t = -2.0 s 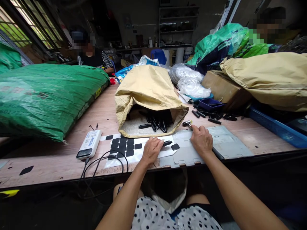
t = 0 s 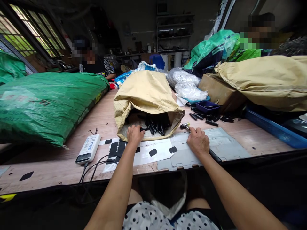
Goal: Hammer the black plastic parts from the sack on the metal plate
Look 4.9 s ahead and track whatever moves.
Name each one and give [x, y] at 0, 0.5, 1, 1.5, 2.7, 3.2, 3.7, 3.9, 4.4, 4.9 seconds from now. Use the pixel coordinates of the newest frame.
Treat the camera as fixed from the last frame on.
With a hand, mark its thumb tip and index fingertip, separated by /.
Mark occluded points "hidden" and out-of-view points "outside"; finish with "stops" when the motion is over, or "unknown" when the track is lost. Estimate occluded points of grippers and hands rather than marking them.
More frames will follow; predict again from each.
small hammer: [200, 142] [199, 142] [183, 149] [174, 155] [200, 143] stops
black plastic part: [143, 129] [165, 149] [165, 149] [163, 149] [165, 150] [167, 150] [167, 187] hidden hidden hidden
left hand: [143, 130]/[142, 128] [166, 151]/[165, 148] [166, 153]/[164, 149] [166, 153]/[163, 150] [164, 152]/[163, 150] [166, 153]/[166, 151] [169, 186]/[168, 187] [180, 195]/[180, 194] [151, 133]/[149, 136] [153, 143]/[152, 142]
right hand: [192, 134]/[191, 128] [192, 134]/[190, 128] [184, 147]/[180, 141] [176, 157]/[170, 148] [193, 137]/[192, 131] stops

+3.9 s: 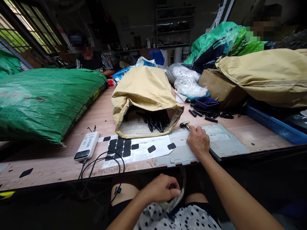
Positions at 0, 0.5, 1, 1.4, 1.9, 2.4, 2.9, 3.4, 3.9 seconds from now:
small hammer: [199, 141] [199, 140] [198, 140] [199, 141] [192, 139] [171, 156] [181, 149] [197, 138] [197, 139]
black plastic part: hidden [150, 128] [152, 132] [164, 147] stops
left hand: [178, 190]/[178, 189] [150, 129]/[148, 133] [151, 139]/[151, 139] [163, 149]/[161, 146] [164, 150]/[162, 146] [164, 149]/[162, 147] [163, 149]/[162, 146] stops
right hand: [192, 133]/[190, 127] [192, 133]/[191, 127] [192, 133]/[191, 127] [192, 133]/[191, 127] [190, 138]/[187, 132] [172, 154]/[166, 146] [182, 148]/[177, 139] [191, 131]/[189, 126] [190, 131]/[188, 125]

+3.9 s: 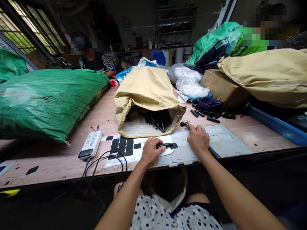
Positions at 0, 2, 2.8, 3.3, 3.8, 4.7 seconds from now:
small hammer: [199, 139] [198, 139] [198, 139] [185, 148] [177, 151] [200, 142]
left hand: [164, 147]/[163, 146] [144, 121]/[145, 118] [164, 146]/[164, 141] [165, 148]/[165, 144] stops
right hand: [192, 131]/[190, 125] [191, 131]/[190, 125] [191, 131]/[190, 126] [183, 147]/[180, 140] [177, 152]/[172, 143] [193, 134]/[190, 128]

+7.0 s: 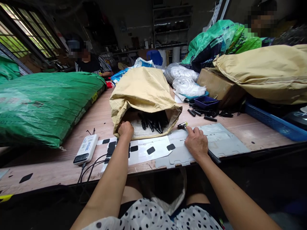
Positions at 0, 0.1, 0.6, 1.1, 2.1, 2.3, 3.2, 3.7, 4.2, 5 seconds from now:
small hammer: [197, 142] [197, 142] [197, 142] [182, 146] [188, 142] [197, 142] [194, 140] stops
black plastic part: [126, 125] [131, 126] [160, 145] [161, 147] [160, 147] [161, 147] [161, 146] [176, 187] hidden hidden
left hand: [129, 127]/[130, 125] [131, 128]/[133, 126] [161, 148]/[161, 143] [163, 150]/[160, 147] [160, 150]/[160, 147] [159, 150]/[159, 146] [160, 148]/[160, 146] [177, 189]/[177, 186] [177, 168]/[178, 172] [159, 148]/[159, 146]
right hand: [189, 135]/[188, 128] [189, 135]/[188, 128] [190, 135]/[188, 128] [182, 145]/[179, 138] [187, 142]/[183, 133] [191, 136]/[188, 129] [186, 132]/[185, 126] stops

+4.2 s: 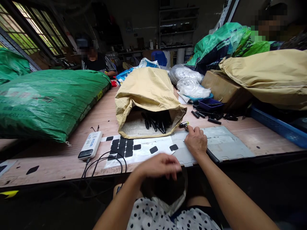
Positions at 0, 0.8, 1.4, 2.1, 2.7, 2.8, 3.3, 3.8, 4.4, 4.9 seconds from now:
small hammer: [197, 141] [197, 141] [193, 144] [178, 157] [201, 145] stops
black plastic part: hidden [165, 145] [165, 147] [163, 146] [164, 147] [164, 147] [164, 147] [168, 181] hidden hidden
left hand: [180, 168]/[181, 172] [162, 148]/[162, 145] [163, 150]/[162, 147] [162, 149]/[162, 147] [162, 150]/[162, 147] [162, 150]/[162, 147] [162, 150]/[163, 147] [171, 187]/[171, 182] [146, 115]/[146, 117] [143, 119]/[140, 120]
right hand: [190, 133]/[189, 127] [190, 133]/[189, 127] [189, 142]/[189, 135] [177, 156]/[172, 146] [194, 138]/[192, 131] stops

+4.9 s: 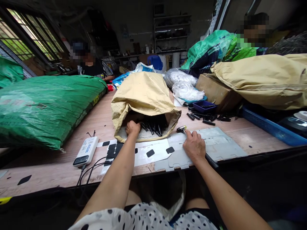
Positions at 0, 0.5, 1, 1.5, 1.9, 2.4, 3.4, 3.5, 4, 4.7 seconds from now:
small hammer: [195, 146] [195, 145] [196, 141] [171, 155] [173, 156] [195, 147] [193, 144] stops
black plastic part: hidden [157, 149] [158, 149] [158, 149] [159, 150] [159, 149] [157, 149] [157, 149] [174, 197] hidden
left hand: [139, 123]/[136, 124] [157, 151]/[157, 149] [159, 151]/[159, 148] [159, 152]/[158, 149] [159, 152]/[158, 149] [159, 152]/[158, 149] [157, 153]/[156, 149] [157, 153]/[157, 149] [176, 206]/[174, 199] [154, 135]/[155, 137]
right hand: [188, 138]/[187, 131] [189, 138]/[187, 132] [194, 138]/[191, 131] [169, 156]/[164, 146] [173, 156]/[168, 146] [190, 142]/[186, 134] [186, 137]/[184, 130] stops

